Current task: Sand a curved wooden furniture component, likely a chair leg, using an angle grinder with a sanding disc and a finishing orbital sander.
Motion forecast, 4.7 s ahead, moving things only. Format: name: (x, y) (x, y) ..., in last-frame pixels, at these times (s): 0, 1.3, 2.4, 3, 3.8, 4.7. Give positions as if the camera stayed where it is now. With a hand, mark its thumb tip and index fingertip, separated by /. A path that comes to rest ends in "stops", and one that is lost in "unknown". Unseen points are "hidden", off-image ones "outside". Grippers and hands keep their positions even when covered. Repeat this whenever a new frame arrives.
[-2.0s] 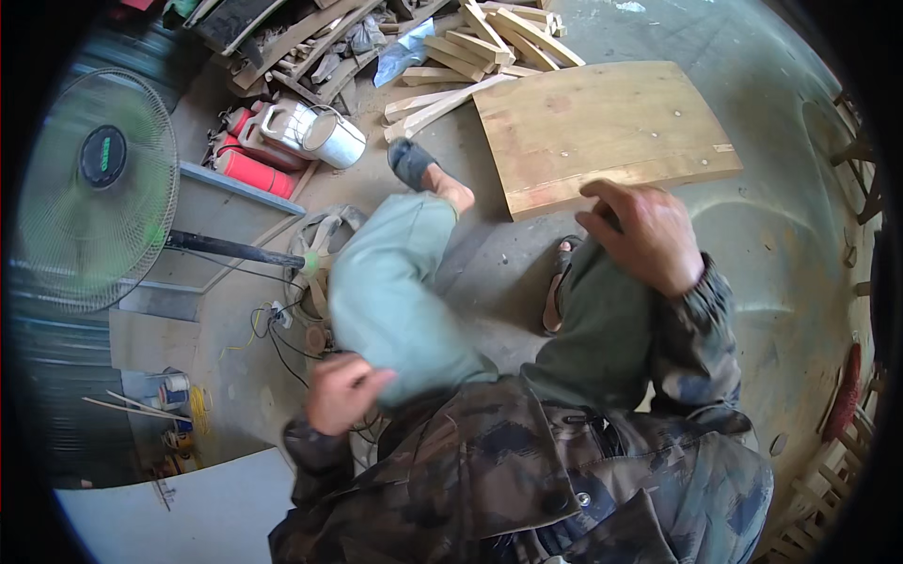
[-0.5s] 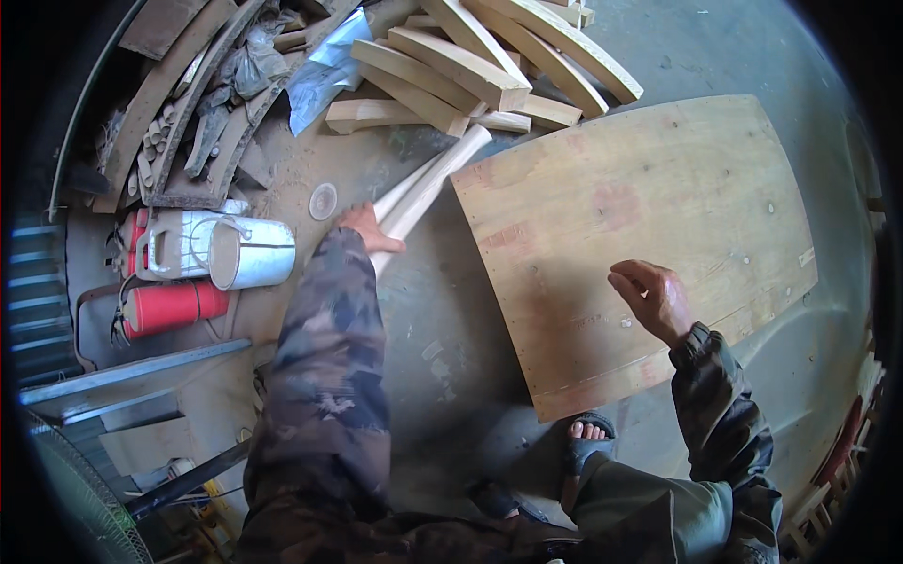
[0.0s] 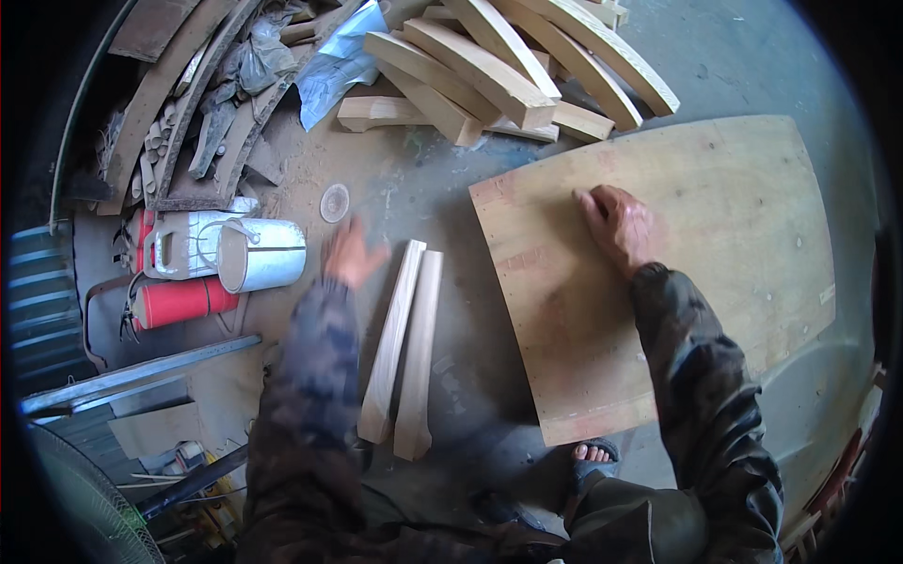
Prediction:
plywood board: (656, 268) (656, 268) (708, 275) (668, 276) (693, 252) (693, 252)
curved wooden chair leg: (388, 111) (363, 367) (394, 381) stops
left hand: (384, 251)/(353, 216) (361, 398)/(345, 388) (551, 390)/(529, 376) (541, 412)/(501, 392) outside (340, 484)/(325, 480)
right hand: (584, 193)/(595, 205) (773, 423)/(767, 414) (811, 306)/(811, 292) (791, 304)/(816, 296) (761, 422)/(780, 405) (798, 460)/(802, 434)

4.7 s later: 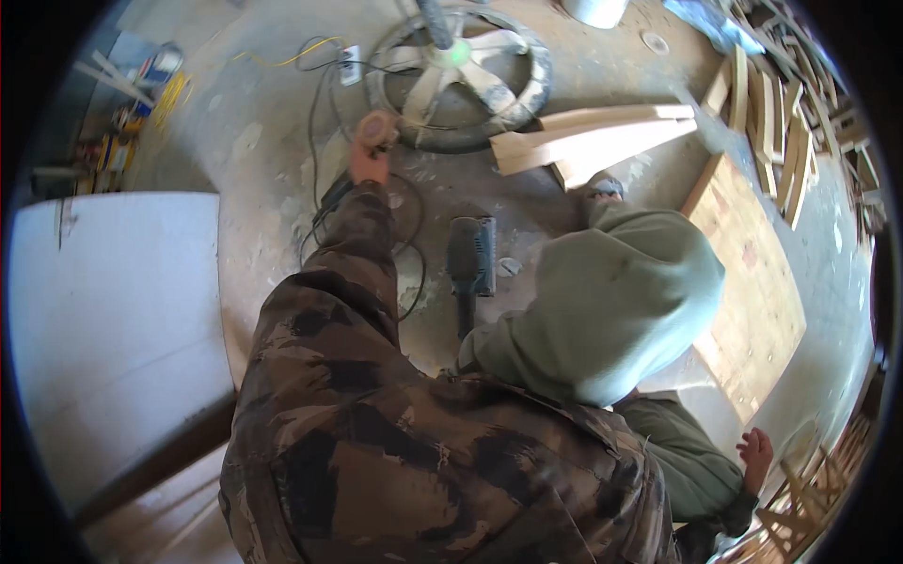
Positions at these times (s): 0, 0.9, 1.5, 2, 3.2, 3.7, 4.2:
angle grinder with orange sanding disc: (343, 186) (373, 165) (428, 185) (859, 356) (396, 202) (411, 217) (411, 217)
teal orbital sander: (471, 258) (471, 258) (471, 258) (471, 258) (471, 258) (457, 246) (589, 320)
left hand: (371, 154)/(357, 139) (321, 199)/(311, 175) (401, 196)/(392, 195) (760, 289)/(756, 194) (397, 231)/(381, 222) (462, 277)/(451, 268) (541, 274)/(537, 264)
right hand: (753, 428)/(751, 423) (755, 439)/(754, 432) (758, 408)/(767, 391) (872, 293)/(848, 224) (649, 437)/(663, 425) (619, 449)/(633, 444) (624, 431)/(635, 430)

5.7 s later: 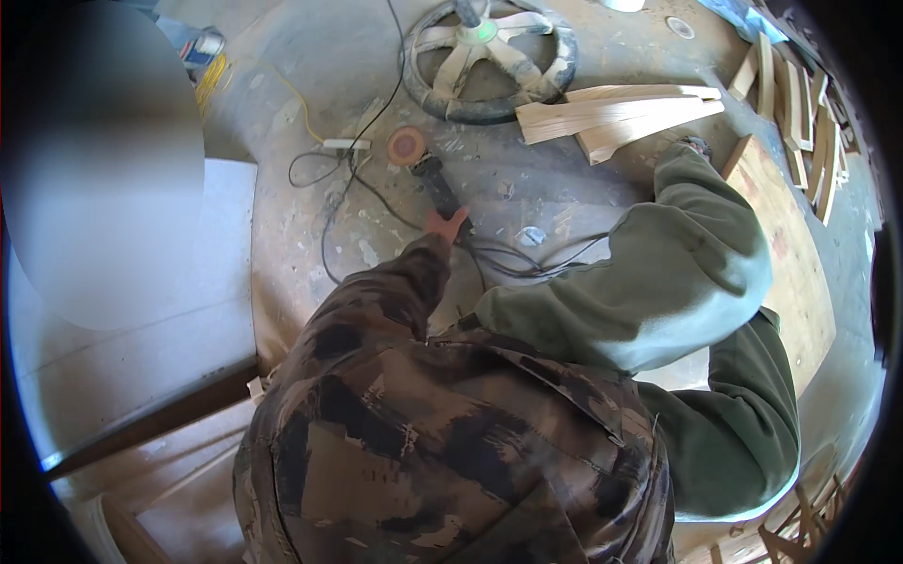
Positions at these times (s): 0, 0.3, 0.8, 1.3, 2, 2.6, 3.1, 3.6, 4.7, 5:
angle grinder with orange sanding disc: (433, 180) (463, 195) hidden hidden (847, 444) (840, 422) (811, 418) (770, 371) (805, 356) (812, 335)
curved wooden chair leg: (610, 113) (610, 113) (610, 113) (610, 113) (610, 113) (610, 113) (610, 113) (648, 128) (765, 284) (769, 291)
left hand: (475, 216)/(457, 216) (459, 187)/(464, 194) (796, 118)/(794, 71) (731, 248)/(723, 242) (802, 455)/(817, 421) (778, 410)/(820, 367) (609, 134)/(593, 103) (591, 147)/(579, 118) (677, 246)/(693, 224) (685, 248)/(700, 230)

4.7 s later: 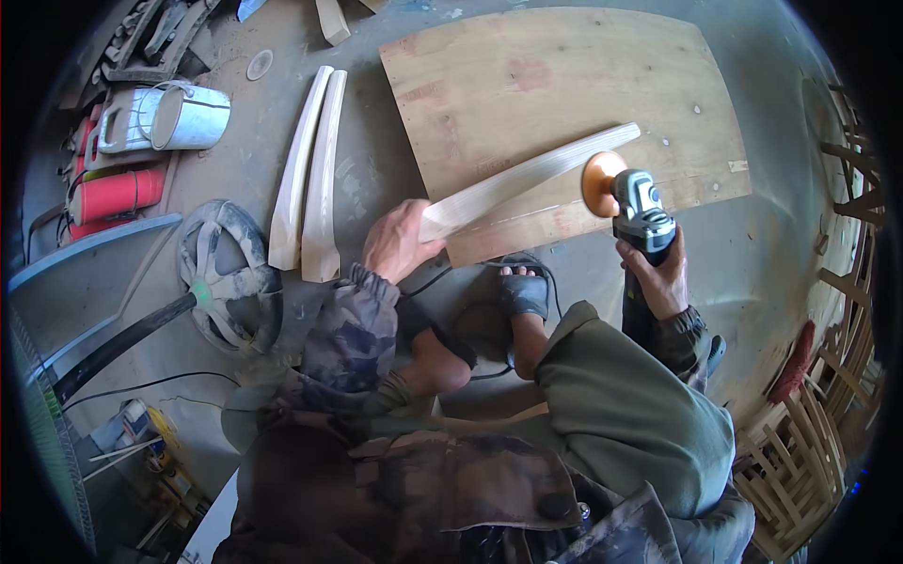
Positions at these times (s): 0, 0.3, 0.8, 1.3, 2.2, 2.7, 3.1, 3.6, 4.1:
angle grinder with orange sanding disc: (642, 233) (602, 224) (557, 211) (617, 181) (635, 160) (649, 205) (544, 214) (685, 180) (550, 207)
curved wooden chair leg: (522, 178) (545, 171) (579, 163) (624, 160) (725, 176) (654, 169) (675, 194) (700, 202) (745, 217)
left hand: (439, 242)/(426, 207) (447, 231)/(435, 201) (454, 218)/(449, 186) (454, 213)/(447, 186) (445, 215)/(440, 185) (453, 227)/(450, 175) (445, 232)/(454, 176) (440, 228)/(451, 175) (432, 227)/(444, 174)
right hand: (619, 247)/(648, 215) (589, 252)/(630, 201) (547, 241)/(581, 191) (602, 202)/(638, 176) (620, 184)/(652, 163) (631, 221)/(661, 200) (542, 249)/(574, 200) (663, 190)/(695, 188) (560, 237)/(588, 203)

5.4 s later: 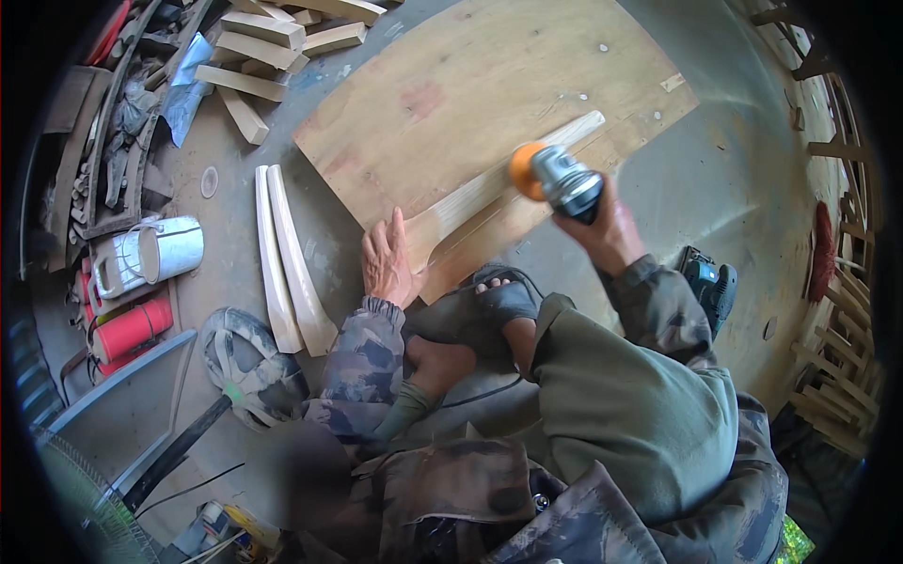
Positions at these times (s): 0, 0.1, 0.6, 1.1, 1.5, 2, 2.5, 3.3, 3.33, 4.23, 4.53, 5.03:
angle grinder with orange sanding disc: (569, 185) (523, 207) (527, 186) (631, 133) (512, 225) (585, 132) (491, 222) (532, 178) (550, 163) (501, 241) (515, 211) (556, 174)
left hand: (421, 267)/(391, 208) (425, 265)/(390, 207) (424, 261)/(389, 208) (424, 263)/(388, 207) (427, 269)/(391, 213) (419, 274)/(387, 216) (402, 270)/(380, 215) (408, 276)/(377, 219) (411, 278)/(377, 221) (435, 278)/(415, 253) (431, 280)/(409, 251) (424, 280)/(405, 249)
right hand: (560, 216)/(589, 176) (525, 238)/(550, 189) (533, 212)/(560, 166) (610, 151)/(647, 136) (516, 256)/(531, 201) (580, 163)/(608, 131) (507, 249)/(524, 202) (533, 216)/(555, 180) (550, 196)/(576, 164) (513, 277)/(530, 217) (527, 246)/(550, 191) (551, 208)/(578, 172)

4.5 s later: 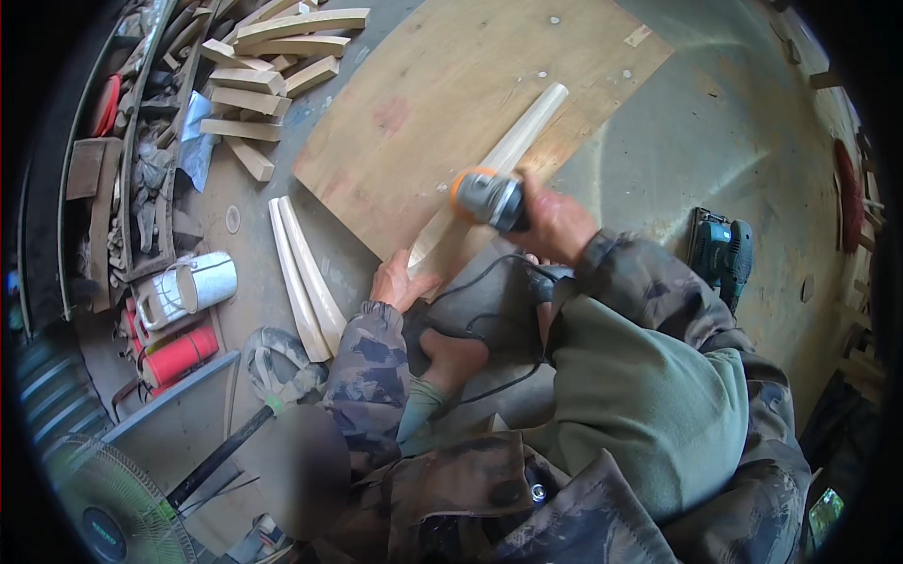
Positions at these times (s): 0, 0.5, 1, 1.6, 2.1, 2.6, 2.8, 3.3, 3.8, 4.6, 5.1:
angle grinder with orange sanding disc: (494, 200) (529, 156) (584, 95) (566, 117) (557, 168) (468, 216) (481, 195) (598, 103) (539, 144) (582, 107) (476, 208)
curved wooden chair leg: (490, 172) (474, 187) (481, 180) (472, 186) (482, 170) (489, 164) (491, 162) (482, 172) (473, 179) (472, 172) (486, 159)
left hand: (436, 279)/(414, 254) (429, 280)/(412, 252) (428, 280)/(412, 252) (425, 283)/(412, 255) (422, 260)/(400, 241) (411, 255)/(403, 240) (417, 258)/(402, 241) (421, 260)/(400, 241) (415, 264)/(395, 242) (412, 262)/(391, 237) (419, 271)/(400, 243)
right hand: (512, 232)/(526, 174) (530, 191)/(553, 150) (575, 125)/(606, 102) (566, 149)/(590, 118) (549, 202)/(578, 153) (484, 248)/(492, 183) (497, 225)/(512, 163) (580, 125)/(612, 102) (545, 176)/(566, 131) (570, 135)/(604, 113) (499, 236)/(514, 190)

